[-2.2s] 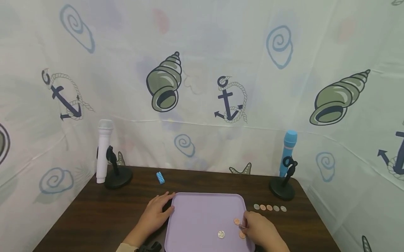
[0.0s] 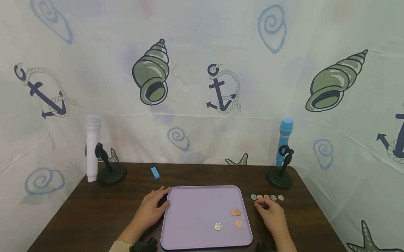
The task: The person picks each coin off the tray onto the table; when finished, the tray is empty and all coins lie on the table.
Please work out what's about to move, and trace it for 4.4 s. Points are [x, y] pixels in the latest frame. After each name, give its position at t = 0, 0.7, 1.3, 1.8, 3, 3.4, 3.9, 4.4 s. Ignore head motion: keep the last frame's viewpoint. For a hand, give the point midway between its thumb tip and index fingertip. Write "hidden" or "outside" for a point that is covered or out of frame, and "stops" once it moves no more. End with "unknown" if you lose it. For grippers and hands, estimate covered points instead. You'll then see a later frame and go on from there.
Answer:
copper coin: [238, 212] [238, 212] [238, 212] [238, 212] [242, 205] [259, 198] [260, 199] [262, 203]
right hand: [250, 204] [250, 203] [237, 201] [230, 208] [238, 204] [255, 195] [256, 198] [257, 201]

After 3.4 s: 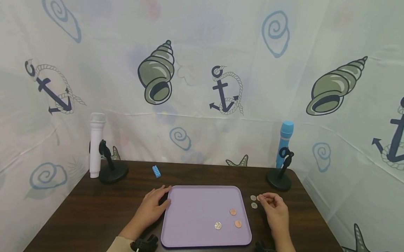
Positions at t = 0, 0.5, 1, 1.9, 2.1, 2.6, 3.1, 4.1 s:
copper coin: [259, 198] [260, 199] [261, 203] stops
right hand: [255, 195] [256, 198] [257, 201] [256, 204] [259, 199] [244, 201] [231, 210] [228, 220]

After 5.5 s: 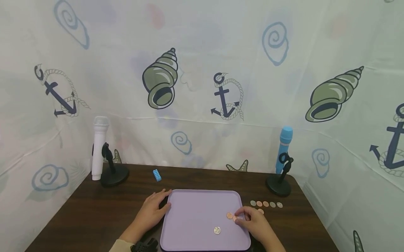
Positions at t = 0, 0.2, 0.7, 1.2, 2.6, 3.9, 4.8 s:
copper coin: [235, 218] [235, 220] [240, 216] [253, 203] [266, 210] stops
right hand: [230, 218] [230, 220] [235, 215] [249, 202] [262, 210] [230, 215] [222, 216]

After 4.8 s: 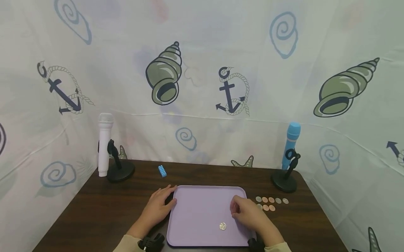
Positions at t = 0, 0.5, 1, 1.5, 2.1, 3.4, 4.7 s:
copper coin: [235, 212] [252, 192] [280, 203] [287, 206] [287, 208] [279, 209] [278, 210]
right hand: [227, 213] [246, 193] [274, 201] [283, 204] [283, 206] [277, 207] [212, 226]

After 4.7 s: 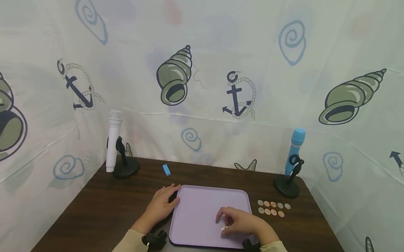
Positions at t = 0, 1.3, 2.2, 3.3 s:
shiny silver coin: [224, 228] [226, 223] [278, 206] [294, 208]
right hand: [215, 226] [219, 224] [272, 204] [288, 207]

